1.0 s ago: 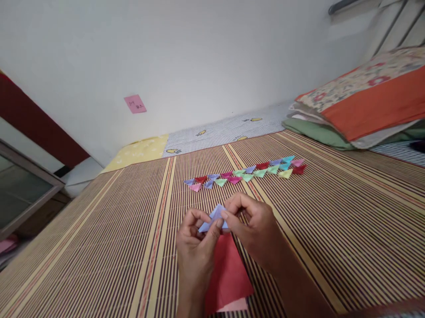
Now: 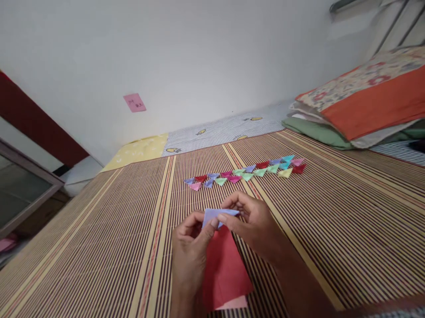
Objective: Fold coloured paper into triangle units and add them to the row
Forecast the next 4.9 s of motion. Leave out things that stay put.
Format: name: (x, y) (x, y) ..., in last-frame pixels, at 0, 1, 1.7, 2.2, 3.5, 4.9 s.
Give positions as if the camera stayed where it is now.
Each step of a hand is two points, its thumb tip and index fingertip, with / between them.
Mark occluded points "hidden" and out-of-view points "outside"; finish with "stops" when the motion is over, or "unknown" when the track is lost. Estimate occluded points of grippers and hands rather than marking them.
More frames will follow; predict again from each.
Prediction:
lavender-blue folded paper: (216, 216) (219, 217) (217, 213) (205, 209) (216, 211) hidden
left hand: (217, 218)/(217, 225) (220, 216)/(217, 228) (214, 212)/(215, 220) (202, 210)/(200, 217) (211, 212)/(211, 218) unknown
right hand: (220, 214)/(224, 211) (224, 201)/(227, 213) (222, 210)/(227, 219) (215, 229)/(220, 231) (221, 208)/(221, 218) unknown

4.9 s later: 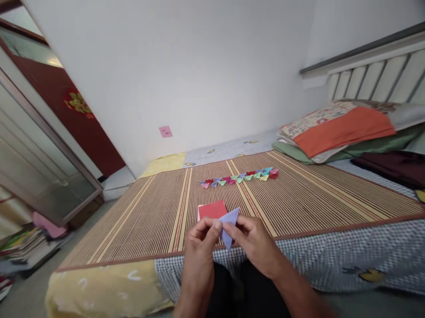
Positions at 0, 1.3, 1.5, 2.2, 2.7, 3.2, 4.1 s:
lavender-blue folded paper: (228, 226) (226, 253) (226, 251) (234, 253) (230, 256) (222, 252) (223, 249)
left hand: (221, 221)/(224, 232) (226, 243)/(224, 243) (225, 242)/(222, 244) (225, 238)/(239, 244) (228, 238)/(238, 235) (236, 244)/(218, 214) (225, 242)/(223, 251)
right hand: (224, 224)/(226, 235) (226, 256)/(234, 259) (229, 256)/(238, 256) (242, 238)/(225, 238) (242, 245)/(227, 249) (224, 242)/(222, 245) (227, 239)/(232, 248)

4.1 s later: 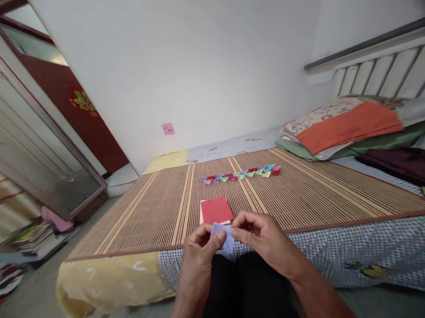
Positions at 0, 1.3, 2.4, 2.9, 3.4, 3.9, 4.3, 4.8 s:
lavender-blue folded paper: (224, 237) (230, 231) (227, 230) (232, 230) (226, 230) (217, 190) stops
left hand: (226, 230)/(224, 239) (220, 224)/(225, 240) (219, 223)/(223, 240) (228, 229)/(227, 235) (221, 219)/(220, 233) (216, 179)/(214, 188) (215, 184)/(218, 185) (217, 185)/(216, 185)
right hand: (228, 227)/(233, 236) (233, 225)/(236, 237) (235, 224)/(237, 241) (233, 227)/(237, 240) (221, 225)/(229, 235) (216, 188)/(221, 192) (217, 186)/(220, 191) (218, 186)/(219, 188)

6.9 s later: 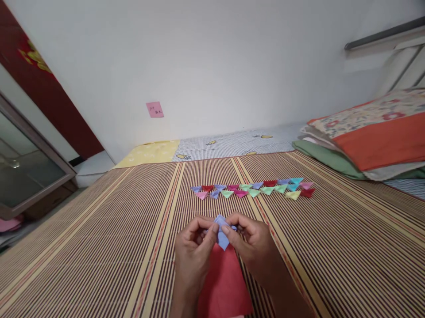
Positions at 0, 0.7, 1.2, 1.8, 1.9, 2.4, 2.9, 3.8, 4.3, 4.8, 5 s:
lavender-blue folded paper: (222, 232) (223, 235) (224, 238) (227, 234) (227, 235) (226, 243) (219, 235) (225, 233) (230, 233) (231, 234) (223, 235)
left hand: (220, 224)/(220, 232) (220, 224)/(217, 232) (223, 227)/(220, 236) (225, 226)/(222, 233) (224, 227)/(219, 233) (228, 233)/(226, 243) (215, 224)/(214, 235) (222, 225)/(224, 235) (228, 229)/(228, 236) (227, 229)/(228, 236) (223, 228)/(221, 238)
right hand: (222, 225)/(223, 235) (224, 225)/(232, 237) (223, 223)/(224, 233) (229, 219)/(230, 228) (229, 220)/(230, 229) (224, 227)/(227, 237) (225, 227)/(226, 240) (222, 227)/(226, 241) (232, 217)/(234, 230) (230, 220)/(231, 231) (225, 223)/(224, 233)

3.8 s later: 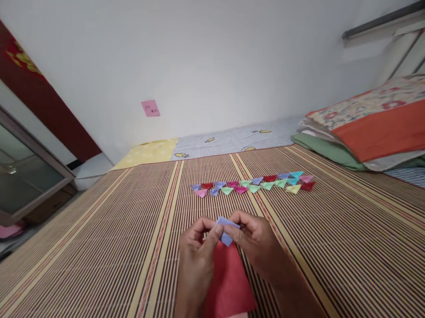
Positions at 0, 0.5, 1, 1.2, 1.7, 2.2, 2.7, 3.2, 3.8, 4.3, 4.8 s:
lavender-blue folded paper: (226, 231) (231, 230) (232, 232) (223, 233) (228, 238) (225, 226) (230, 227) (230, 221) (225, 216) (225, 219) (208, 228)
left hand: (222, 223)/(225, 233) (229, 226)/(229, 233) (228, 226)/(229, 233) (224, 225)/(222, 236) (223, 229)/(219, 239) (221, 224)/(220, 236) (225, 225)/(226, 237) (228, 224)/(228, 234) (226, 221)/(226, 231) (216, 212)/(229, 226) (211, 218)/(209, 214)
right hand: (223, 224)/(227, 238) (233, 214)/(235, 226) (231, 217)/(232, 228) (226, 221)/(225, 230) (226, 226)/(233, 236) (225, 226)/(230, 236) (231, 220)/(235, 232) (233, 218)/(236, 229) (234, 216)/(240, 231) (240, 216)/(229, 219) (215, 225)/(206, 227)

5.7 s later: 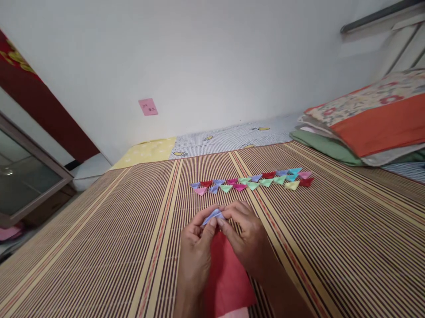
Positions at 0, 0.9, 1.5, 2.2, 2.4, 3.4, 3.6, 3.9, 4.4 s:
lavender-blue folded paper: (213, 217) (217, 217) (219, 217) (212, 221) (210, 221) (206, 225) (211, 224) (212, 222) (215, 225)
left hand: (217, 218)/(217, 206) (223, 219)/(219, 212) (221, 218)/(221, 228) (209, 217)/(206, 207) (211, 217)/(207, 208) (208, 218)/(210, 212) (212, 220)/(212, 211) (213, 220)/(215, 210) (216, 218)/(219, 211)
right hand: (222, 217)/(218, 224) (225, 217)/(223, 224) (225, 215)/(225, 225) (216, 226)/(212, 232) (213, 229)/(208, 235) (210, 229)/(207, 235) (212, 226)/(209, 230) (217, 221)/(214, 218) (218, 223)/(216, 221)

